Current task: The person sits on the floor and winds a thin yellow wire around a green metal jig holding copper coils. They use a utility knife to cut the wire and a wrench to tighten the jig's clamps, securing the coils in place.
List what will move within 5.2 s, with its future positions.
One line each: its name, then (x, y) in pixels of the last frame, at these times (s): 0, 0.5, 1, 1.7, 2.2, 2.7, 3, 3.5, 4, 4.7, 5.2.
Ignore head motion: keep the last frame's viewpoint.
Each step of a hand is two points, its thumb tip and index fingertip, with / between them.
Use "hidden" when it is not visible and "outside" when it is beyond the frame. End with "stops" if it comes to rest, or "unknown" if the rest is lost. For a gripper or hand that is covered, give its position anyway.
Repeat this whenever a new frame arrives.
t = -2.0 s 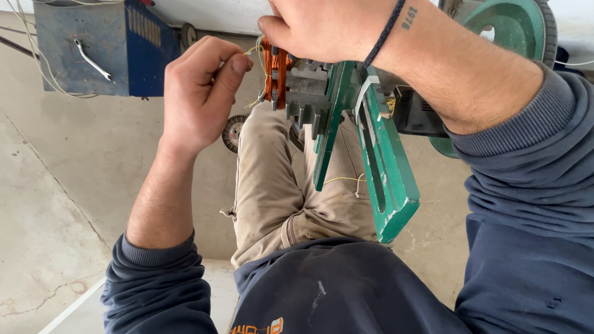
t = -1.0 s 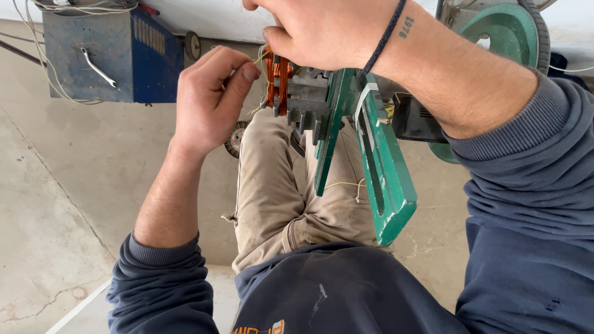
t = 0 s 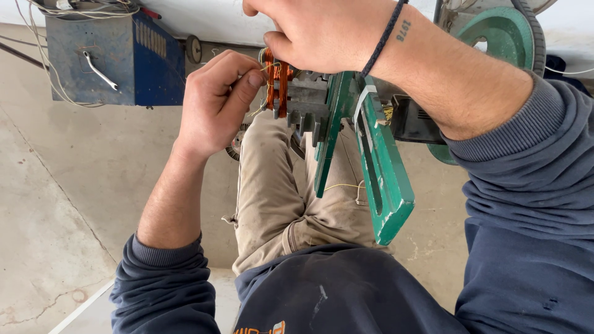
green metal winding jig with copper coils: (345, 111) (345, 111) (344, 113) (346, 123) (344, 120) (338, 117) (340, 116) (340, 116) (340, 116) (348, 113) (349, 108)
thin yellow tie wire: (265, 68) (252, 74) (269, 85) (289, 91) (279, 94) (271, 79) (285, 108) (278, 101) (277, 102) (277, 90) (288, 90)
left hand: (259, 73)/(259, 75) (233, 85)/(235, 89) (261, 88)/(267, 90) (267, 88)/(273, 96) (269, 103)/(270, 102) (250, 112)/(261, 121) (296, 118)/(294, 107) (283, 112)/(284, 108) (282, 112)/(284, 109) (271, 101)/(264, 96) (283, 129)/(287, 125)
right hand: (267, 34)/(252, 6) (263, 36)/(251, 9) (277, 40)/(269, 27) (291, 79)/(280, 69) (298, 96)/(297, 85) (311, 103)/(302, 90) (301, 124)/(297, 105) (292, 86)/(289, 80) (285, 89)/(279, 82) (288, 82)/(276, 74) (290, 68)/(292, 64)

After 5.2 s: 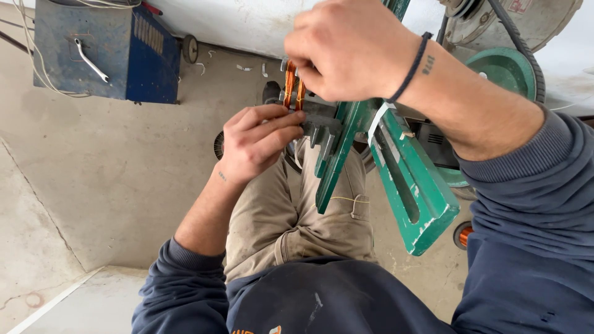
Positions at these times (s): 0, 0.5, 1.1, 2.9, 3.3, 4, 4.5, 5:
thin yellow tie wire: (301, 95) (289, 94) (284, 101) (287, 100) hidden hidden hidden hidden
thin yellow tie wire: (349, 199) (349, 199) (349, 199) (349, 199) (349, 199) (353, 195) (325, 187) (350, 209)
left hand: (291, 133)/(298, 129) (284, 105)/(271, 81) (290, 112)/(283, 101) (282, 142)/(280, 133) (318, 191)/(340, 184) (348, 213)/(352, 218) (329, 202)/(332, 207) (355, 222)/(354, 218)
right hand: (307, 73)/(309, 70) (305, 91)/(312, 84) (287, 101)/(289, 88) unknown

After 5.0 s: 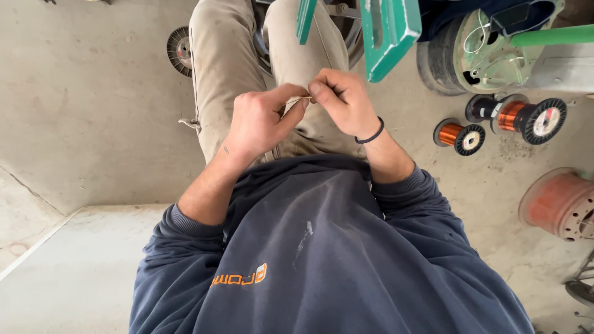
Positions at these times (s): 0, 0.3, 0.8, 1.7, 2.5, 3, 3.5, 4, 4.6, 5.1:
thin yellow tie wire: (307, 97) (307, 97) (301, 104) (301, 104) (299, 108) (288, 93) (299, 111) (303, 114) (261, 96) (318, 110)
left hand: (303, 100)/(302, 95) (304, 98)/(300, 103) (305, 103)/(303, 108) (301, 103)/(306, 113) (308, 106)/(307, 99) (302, 111)/(308, 106) (299, 110)/(299, 105) (300, 123)/(298, 124) (162, 101)/(159, 102) (320, 116)/(319, 87)
right hand: (314, 86)/(317, 96) (314, 92)/(317, 91) (313, 93)/(313, 102) (329, 102)/(321, 91) (315, 112)/(318, 110) (312, 115)/(312, 110) (313, 112)/(316, 113) (322, 107)/(320, 106) (360, 81)/(356, 80) (336, 106)/(340, 105)

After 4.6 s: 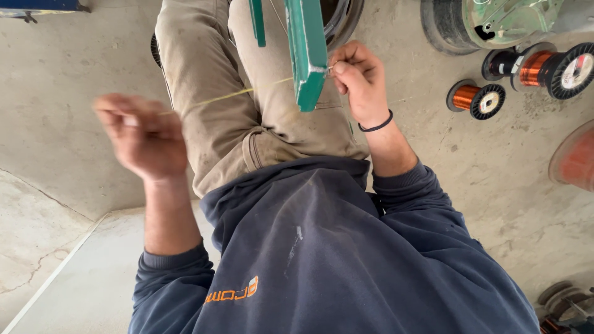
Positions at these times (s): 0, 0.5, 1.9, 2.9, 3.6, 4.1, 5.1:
green metal winding jig with copper coils: (305, 39) (305, 39) (305, 39) (305, 39) outside outside outside
thin yellow tie wire: (243, 92) (301, 101) (266, 104) outside outside outside outside
left hand: (130, 113)/(127, 115) (298, 110)/(293, 80) (233, 110)/(265, 103) (95, 3)/(120, 17) outside outside outside
right hand: (340, 65)/(337, 65) (314, 97)/(319, 95) (264, 136)/(258, 89) outside outside outside outside

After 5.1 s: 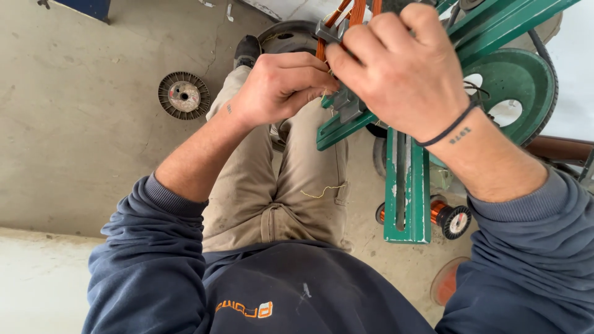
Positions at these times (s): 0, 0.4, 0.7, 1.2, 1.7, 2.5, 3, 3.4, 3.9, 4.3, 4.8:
thin yellow tie wire: (329, 82) (321, 67) (316, 79) (325, 66) (337, 68) (329, 66) (326, 74) (330, 64) (333, 50) hidden hidden
thin yellow tie wire: (324, 192) (324, 192) (324, 192) (324, 192) (324, 192) (324, 192) (324, 192) (324, 192) (324, 192) (325, 182) (337, 159)
left hand: (326, 89)/(331, 86) (314, 72)/(316, 67) (308, 75)/(313, 68) (312, 64)/(310, 62) (332, 71)/(329, 46) (319, 74)/(319, 67) (315, 79)/(320, 75) (322, 64)/(314, 57) (302, 108)/(297, 96) (360, 179)/(361, 172) (361, 173)/(362, 158)
right hand: (356, 62)/(351, 52) (332, 73)/(347, 75) (328, 60)/(342, 58) (344, 86)/(353, 83) (354, 89)/(365, 88) (345, 73)/(355, 70) (339, 64)/(346, 64) (366, 87)/(370, 95) (480, 179)/(489, 167) (368, 184)/(370, 173) (372, 167)/(377, 161)

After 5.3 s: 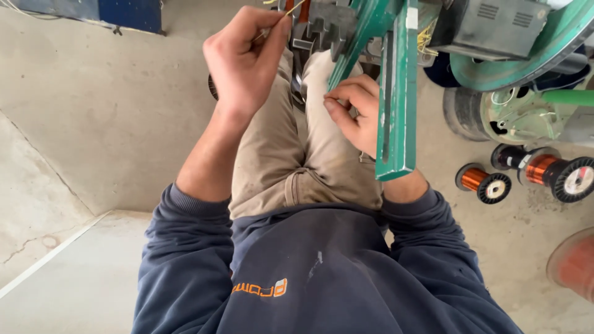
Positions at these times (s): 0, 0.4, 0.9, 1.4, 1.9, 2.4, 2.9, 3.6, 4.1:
thin yellow tie wire: (293, 8) outside outside outside outside outside outside outside outside
left hand: (282, 21)/(276, 24) outside/(275, 1) outside/(267, 6) outside/(273, 5) outside/(284, 0) (289, 28)/(283, 34) (300, 19)/(301, 10) (299, 22)/(314, 6) (306, 21)/(308, 18)
right hand: (330, 100)/(333, 92) (307, 56)/(329, 2) (296, 25)/outside (290, 33)/outside outside (339, 14)/(333, 7) (347, 26)/(342, 15) (349, 23)/(340, 17) (343, 21)/(338, 15)

